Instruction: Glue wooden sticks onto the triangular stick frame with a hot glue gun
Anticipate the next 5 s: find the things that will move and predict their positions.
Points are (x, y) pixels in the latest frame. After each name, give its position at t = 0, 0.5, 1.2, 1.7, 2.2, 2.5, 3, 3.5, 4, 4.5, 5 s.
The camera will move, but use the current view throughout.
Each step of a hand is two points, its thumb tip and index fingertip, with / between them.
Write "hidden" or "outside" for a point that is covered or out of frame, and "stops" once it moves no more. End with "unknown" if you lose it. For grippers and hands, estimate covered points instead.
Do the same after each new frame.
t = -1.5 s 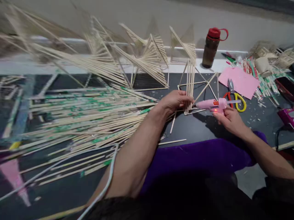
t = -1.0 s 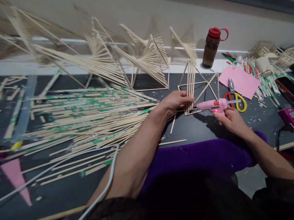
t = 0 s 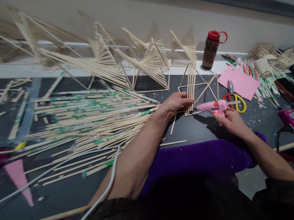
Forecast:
pink hot glue gun: (214, 106) (214, 107) (215, 110) (219, 104) (220, 104) (237, 93) (258, 87) (250, 93) stops
left hand: (196, 102)/(192, 101) (196, 101)/(192, 102) (196, 101)/(193, 102) (196, 97)/(192, 98) (199, 93)/(192, 92) (193, 85)/(185, 85) (191, 65)/(185, 65) (191, 85)/(185, 83) (190, 84)/(186, 85) (190, 66)/(184, 63) (191, 70)/(187, 66)
right hand: (214, 115)/(220, 123) (214, 115)/(220, 123) (215, 118)/(218, 125) (219, 111)/(220, 119) (221, 111)/(221, 118) (237, 99)/(231, 108) (257, 86)/(256, 90) (252, 95)/(257, 96) (200, 69)/(197, 69) (194, 72)/(194, 71) (192, 73)/(191, 72)

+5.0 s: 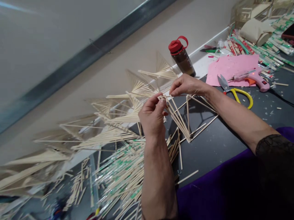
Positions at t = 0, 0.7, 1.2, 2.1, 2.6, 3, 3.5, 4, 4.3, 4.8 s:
left hand: (166, 98)/(162, 95) (166, 97)/(164, 96) (166, 98)/(164, 96) (166, 96)/(164, 94) (186, 130)/(183, 126) (190, 131)/(191, 129) (191, 130)/(191, 130) (191, 130)/(191, 130) (191, 130)/(190, 131) (191, 132)/(191, 132)

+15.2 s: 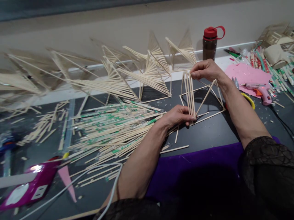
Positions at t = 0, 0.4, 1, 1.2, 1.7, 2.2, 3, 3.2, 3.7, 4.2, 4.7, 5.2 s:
triangular wooden stick frame: (200, 98) (200, 98) (200, 98) (200, 98) (200, 99) (200, 99) (199, 98) (198, 98) (195, 99) (194, 97) (198, 106) (204, 110)
left hand: (197, 120)/(195, 119) (197, 120)/(195, 119) (197, 120)/(195, 119) (196, 120)/(197, 118) (197, 120)/(196, 119) (194, 108)/(190, 108) (190, 105)/(186, 105) (192, 105)/(190, 102) (193, 104)/(192, 102) (194, 109)/(194, 104) (196, 110)/(195, 106) (199, 113)/(198, 108)
right hand: (190, 76)/(190, 76) (190, 75)/(189, 74) (189, 74)/(190, 75) (189, 75)/(191, 75) (191, 75)/(190, 75) (192, 70)/(191, 73) (218, 28)/(219, 39) outside/(236, 25) (198, 86)/(203, 90) (197, 100)/(195, 103) (225, 92)/(223, 95) (222, 101)/(221, 102)

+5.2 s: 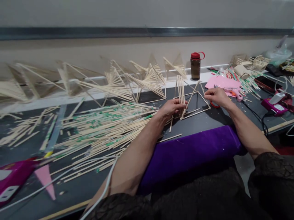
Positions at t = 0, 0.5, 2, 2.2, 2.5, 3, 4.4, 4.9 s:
single wooden stick: hidden hidden (168, 99) (161, 94) (162, 92) (163, 97) (188, 87) (192, 108)
left hand: (188, 106)/(187, 104) (188, 104)/(188, 102) (162, 109)/(160, 111) (158, 107)/(156, 108) (164, 107)/(162, 108) (169, 108)/(165, 107) (177, 100)/(180, 89) (191, 97)/(191, 98)
right hand: (205, 97)/(204, 98) (207, 95)/(207, 97) (206, 96)/(207, 99) (207, 96)/(206, 98) (207, 96)/(206, 99) (214, 81)/(213, 84) (190, 91)/(194, 95) (191, 93)/(195, 97)

